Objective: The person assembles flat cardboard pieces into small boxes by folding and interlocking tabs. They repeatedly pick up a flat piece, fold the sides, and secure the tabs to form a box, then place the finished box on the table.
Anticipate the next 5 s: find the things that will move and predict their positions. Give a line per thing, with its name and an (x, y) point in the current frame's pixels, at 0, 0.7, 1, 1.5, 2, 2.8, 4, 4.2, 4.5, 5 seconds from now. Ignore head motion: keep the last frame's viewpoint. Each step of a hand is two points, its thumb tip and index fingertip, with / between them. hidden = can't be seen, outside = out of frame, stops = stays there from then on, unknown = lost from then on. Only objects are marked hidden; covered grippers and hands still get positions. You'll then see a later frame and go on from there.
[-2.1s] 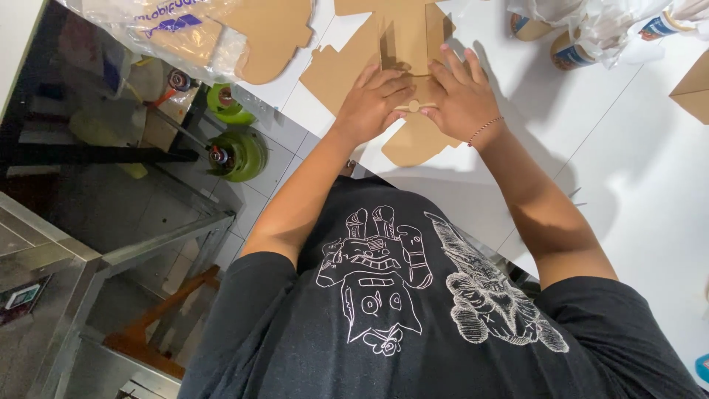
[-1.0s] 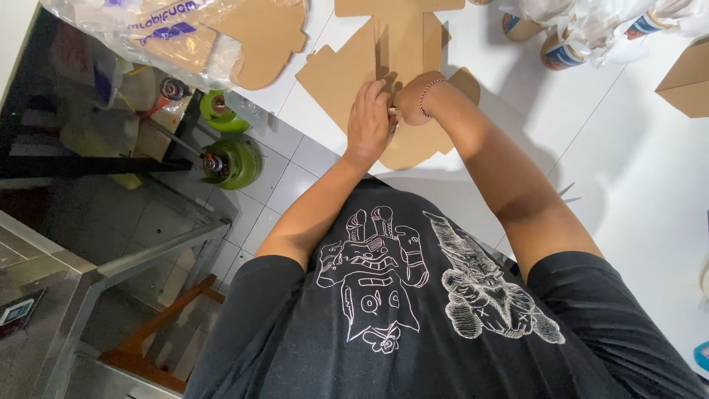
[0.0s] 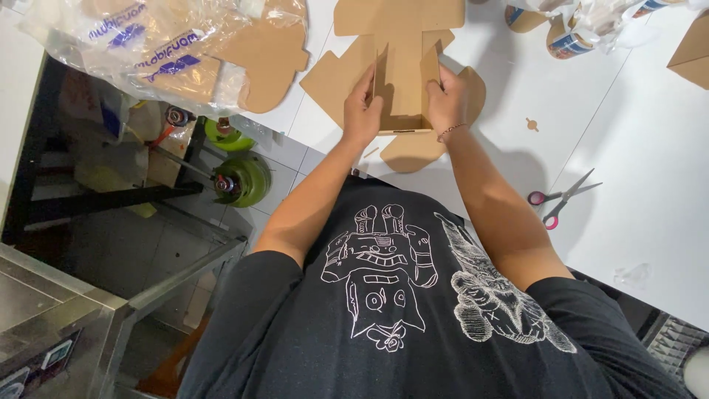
brown cardboard box: (403, 80) (398, 112) (400, 124) (403, 139) (399, 152) (411, 162) (397, 141) (397, 139) (420, 128) (420, 130)
left hand: (376, 98)/(374, 62) (376, 111)/(376, 120) (381, 124)/(364, 110) (382, 122)/(371, 128) (331, 118)/(374, 128) (358, 180)/(398, 118) (398, 166)/(391, 134) (400, 163)/(396, 126) (406, 180)/(403, 105) (404, 175)/(404, 100)
right hand: (434, 86)/(419, 70) (418, 115)/(418, 119) (417, 128)/(435, 94) (430, 126)/(437, 124) (488, 130)/(415, 117) (476, 200)/(424, 119) (431, 163)/(422, 139) (429, 161)/(423, 138) (477, 87)/(487, 66) (493, 65)/(484, 61)

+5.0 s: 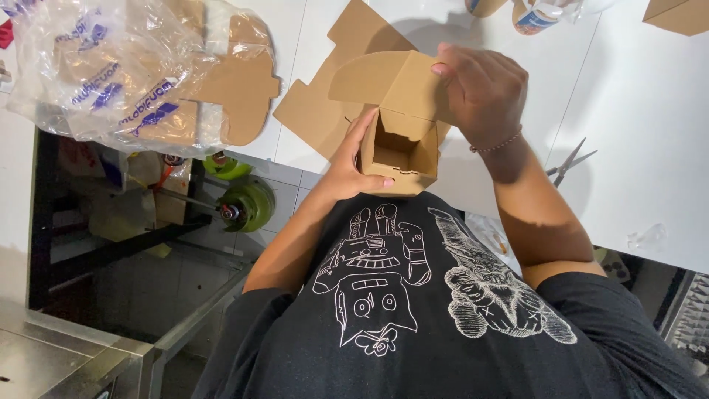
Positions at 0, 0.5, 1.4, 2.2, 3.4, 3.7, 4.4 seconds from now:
brown cardboard box: (400, 133) (422, 106) (653, 81) (680, 21) (654, 63) stops
brown cardboard box blank: (338, 83) (338, 83) (338, 83) (338, 83) (338, 83) (367, 102) (365, 78)
left hand: (391, 181)/(377, 108) (422, 168)/(394, 89) (603, 122)/(652, 52) (480, 139)/(479, 116) (340, 132)/(321, 117) (357, 130)/(312, 76) (318, 103)/(315, 78)
right hand: (453, 61)/(443, 59) (432, 161)/(512, 120) (638, 100)/outside (650, 44)/outside (455, 155)/(477, 143) (413, 153)/(435, 153) (413, 137)/(408, 114)

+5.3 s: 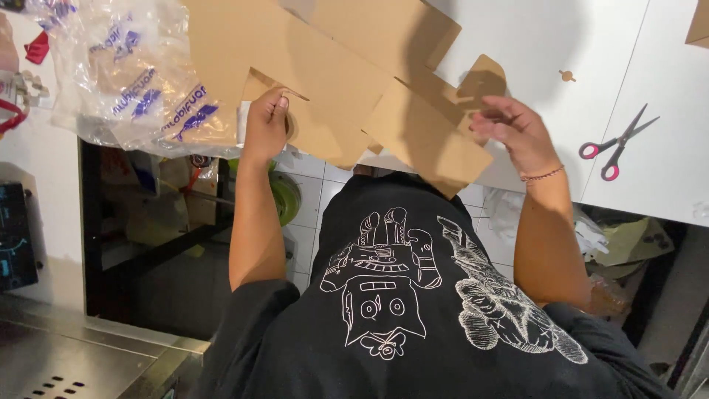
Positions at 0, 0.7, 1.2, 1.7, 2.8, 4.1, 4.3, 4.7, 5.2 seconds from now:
brown cardboard box blank: (343, 78) (392, 104) (411, 122) (399, 118) (406, 128) (397, 93) (395, 88) (396, 74) (394, 73)
left hand: (283, 96)/(302, 100) (360, 157)/(356, 152) (405, 175)/(374, 163) (382, 176)/(378, 164) (384, 150)/(408, 137) (403, 131)/(385, 124) (415, 125)/(378, 119) (411, 121)/(389, 103) (411, 118)/(395, 106)
right hand: (487, 127)/(482, 101) (449, 82)/(462, 81) (461, 114)/(449, 87) (464, 93)/(444, 83) (430, 116)/(424, 115) (435, 110)/(434, 94) (426, 109)/(429, 85) (427, 103)/(415, 86) (414, 116)/(413, 96)

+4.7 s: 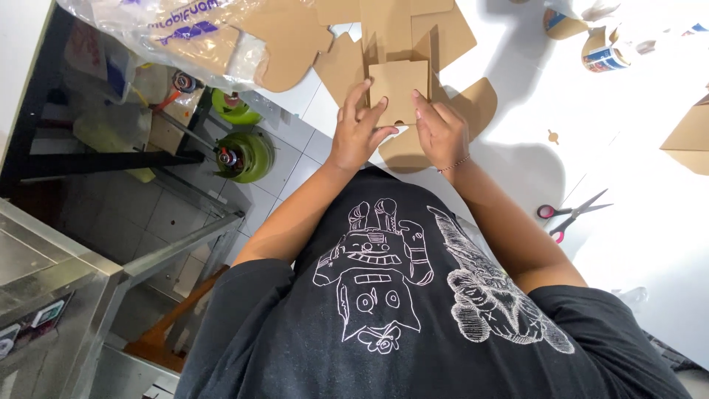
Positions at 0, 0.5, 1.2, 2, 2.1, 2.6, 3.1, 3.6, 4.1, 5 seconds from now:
brown cardboard box blank: (399, 72) (398, 72) (396, 71) (398, 77) (396, 78) (397, 75) (396, 83) (398, 81) (397, 81) (386, 106)
left hand: (399, 125)/(384, 99) (399, 122)/(389, 104) (391, 128)/(351, 102) (402, 115)/(347, 92) (402, 119)/(350, 93) (355, 123)/(340, 93) (396, 118)/(351, 101) (372, 107)/(360, 77) (377, 116)/(364, 54) (371, 121)/(377, 97)
right hand: (417, 113)/(413, 92) (402, 121)/(409, 101) (402, 118)/(402, 122) (377, 111)/(397, 117) (391, 104)/(404, 112) (367, 128)/(375, 118) (389, 108)/(427, 77) (415, 111)/(434, 67) (415, 107)/(437, 60) (409, 146)/(408, 99)

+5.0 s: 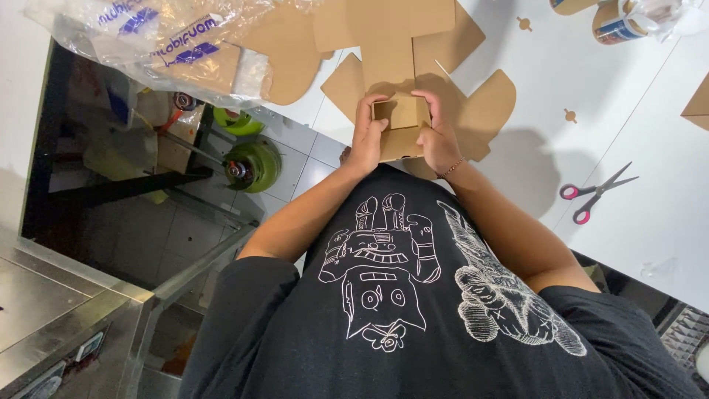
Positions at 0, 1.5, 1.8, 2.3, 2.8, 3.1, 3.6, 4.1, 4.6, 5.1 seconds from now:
brown cardboard box blank: (397, 105) (416, 138) (419, 121) (421, 132) (417, 90) (418, 79) (419, 77) (414, 76) (414, 88) (403, 140)
left hand: (382, 122)/(386, 97) (399, 168)/(392, 113) (402, 153)/(390, 86) (418, 173)/(400, 95) (406, 131)/(383, 68) (404, 131)/(383, 80) (399, 131)/(395, 89) (381, 122)/(361, 66) (391, 77)/(393, 67) (380, 108)/(375, 109)
right hand: (424, 142)/(418, 95) (458, 127)/(449, 109) (411, 166)/(423, 138) (405, 167)/(411, 169) (417, 135)/(410, 134) (417, 132)/(410, 125) (416, 133)/(414, 142) (419, 114)/(421, 82) (446, 64)/(434, 62) (444, 118)/(440, 121)

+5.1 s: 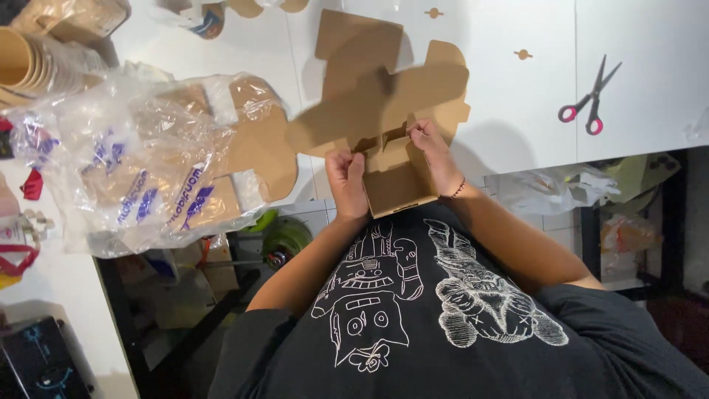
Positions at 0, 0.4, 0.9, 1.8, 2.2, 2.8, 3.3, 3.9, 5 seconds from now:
brown cardboard box blank: (393, 161) (438, 156) (633, 75) outside outside (646, 13) stops
flat brown cardboard box blank: (371, 72) (371, 72) (371, 72) (371, 72) (371, 72) (371, 72) (386, 95) (400, 104) (366, 135)
left hand: (359, 155)/(356, 158) (411, 131)/(410, 141) (633, 131)/(628, 48) (633, 24)/outside (640, 47)/outside (606, 72)/(591, 19) (362, 121)/(328, 113) (356, 128)/(331, 121) (306, 164)/(341, 145)
right hand: (415, 128)/(413, 131) (491, 133)/(481, 122) outside/(702, 35) outside outside outside (534, 107)/(533, 95) (463, 112)/(475, 106) (514, 134)/(535, 109)

